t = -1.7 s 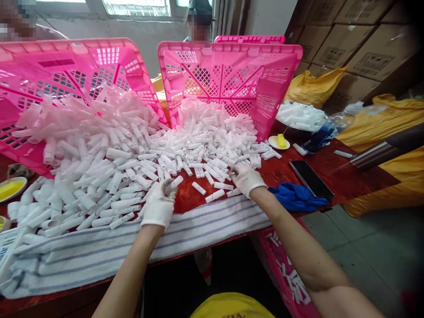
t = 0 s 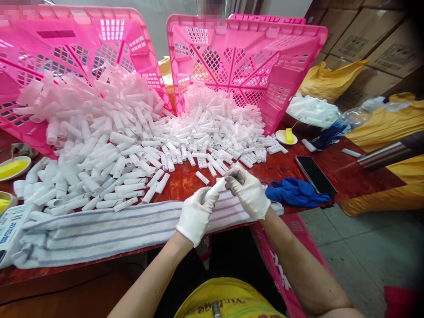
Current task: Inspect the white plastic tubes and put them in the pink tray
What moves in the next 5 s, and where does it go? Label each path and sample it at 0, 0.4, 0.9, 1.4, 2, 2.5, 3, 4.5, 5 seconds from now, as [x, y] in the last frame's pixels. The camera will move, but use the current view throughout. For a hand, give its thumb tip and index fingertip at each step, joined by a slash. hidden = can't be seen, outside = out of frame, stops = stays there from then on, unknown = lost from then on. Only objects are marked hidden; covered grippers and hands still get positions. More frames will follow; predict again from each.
white plastic tube: [215, 189] [220, 198] [298, 236] hidden hidden hidden hidden hidden hidden
white plastic tube: [162, 183] [162, 183] [164, 180] [179, 181] [203, 181] [214, 196] hidden hidden hidden
white plastic tube: [202, 178] [202, 178] [202, 178] [205, 175] [210, 170] hidden hidden hidden hidden
white plastic tube: hidden hidden hidden hidden [160, 190] [160, 190] [167, 186] [243, 183] [225, 185]
left hand: [217, 193]/[214, 190] [214, 198]/[223, 209] [173, 184]/[167, 177] [185, 182]/[183, 178] [205, 190]/[200, 182] [213, 195]/[223, 203] [169, 187]/[165, 182] [229, 192]/[230, 191] [218, 188]/[223, 199]
right hand: [226, 175]/[227, 178] [229, 192]/[227, 191] [283, 209]/[286, 205] unknown

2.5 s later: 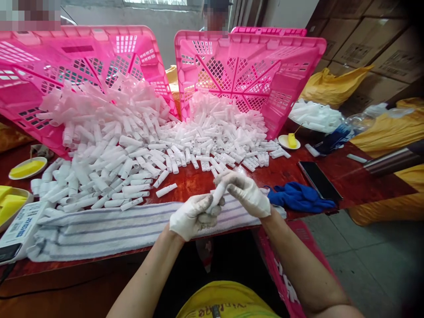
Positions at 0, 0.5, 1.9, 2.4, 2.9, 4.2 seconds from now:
white plastic tube: [166, 190] [173, 186] [245, 184] [228, 185] hidden hidden
white plastic tube: [161, 178] [161, 178] [161, 178] [161, 178] [167, 174] [219, 183]
left hand: [216, 195]/[226, 204] [174, 188]/[170, 183] [232, 193]/[233, 194] [221, 190]/[226, 201] [176, 178]/[170, 171] [218, 188]/[219, 191]
right hand: [225, 187]/[220, 189] [280, 202]/[282, 199] [246, 169]/[251, 172] [230, 181]/[228, 182] [297, 198]/[302, 198] [232, 176]/[232, 172]

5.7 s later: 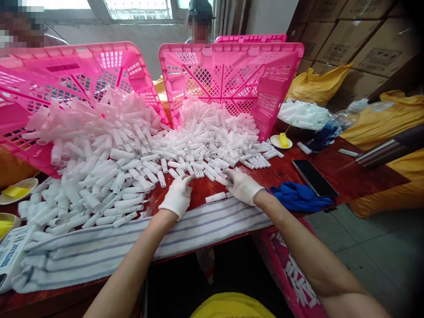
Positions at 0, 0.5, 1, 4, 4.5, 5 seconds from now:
white plastic tube: hidden [197, 197] [179, 197] hidden [168, 205] [193, 202]
left hand: [186, 186]/[192, 176] [195, 199]/[199, 194] [187, 198]/[182, 194] unknown
right hand: [228, 184]/[223, 172] [233, 176]/[229, 175] unknown

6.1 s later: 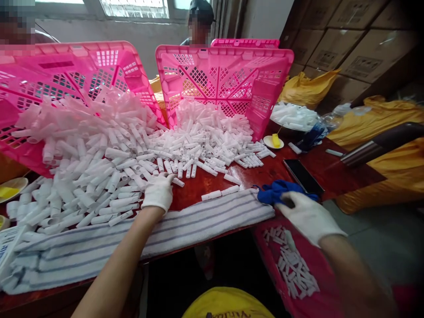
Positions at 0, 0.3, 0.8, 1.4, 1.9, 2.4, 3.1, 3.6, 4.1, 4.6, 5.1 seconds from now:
white plastic tube: [178, 182] [186, 189] [201, 187] [200, 195] hidden hidden hidden hidden hidden hidden hidden
white plastic tube: hidden hidden hidden hidden hidden [177, 187] [196, 186] [198, 187] [204, 188] [229, 199] hidden
left hand: [174, 185]/[179, 178] [186, 190]/[185, 187] [199, 191]/[201, 193] [195, 192]/[206, 204] [167, 178]/[162, 175] [184, 187]/[177, 178] [194, 190]/[196, 190] [197, 192]/[202, 195] unknown
right hand: [274, 202]/[276, 198] [224, 168]/[224, 167] [207, 170]/[215, 164] [201, 182]/[202, 187] [254, 179]/[256, 178] [214, 171]/[215, 163] [204, 171]/[211, 169] [205, 178]/[205, 177] [215, 180]/[214, 180] [240, 187]/[239, 189] [214, 169]/[214, 166]

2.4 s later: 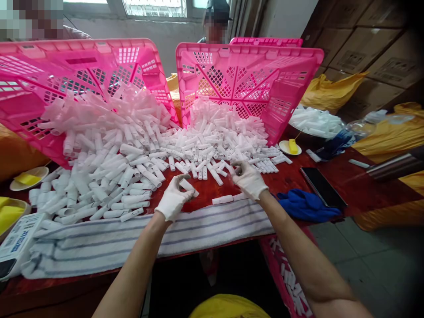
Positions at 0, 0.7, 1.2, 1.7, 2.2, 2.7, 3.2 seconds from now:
white plastic tube: [189, 187] [211, 189] [214, 190] [221, 192] [246, 206] hidden hidden
white plastic tube: hidden [199, 191] [199, 191] [199, 191] [199, 191] [193, 185] [208, 192]
left hand: [196, 188]/[189, 178] [209, 194]/[210, 193] [213, 195]/[217, 199] unknown
right hand: [228, 174]/[229, 166] [221, 174]/[228, 172] [223, 182]/[221, 180] [233, 185]/[231, 185] [259, 194]/[258, 196] [227, 171]/[228, 168] [232, 166]/[228, 175]

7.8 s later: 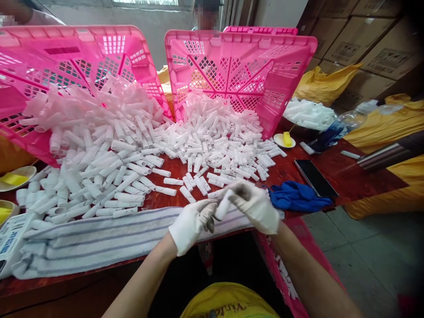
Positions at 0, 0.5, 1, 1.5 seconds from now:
white plastic tube: [166, 191] [176, 190] [187, 189] [197, 190]
left hand: [214, 204]/[219, 206] [177, 191]/[179, 185] [187, 189]/[180, 183] [202, 190]/[196, 187]
right hand: [236, 194]/[233, 193] [235, 185]/[233, 184] [214, 180]/[209, 175] [216, 170]/[224, 167]

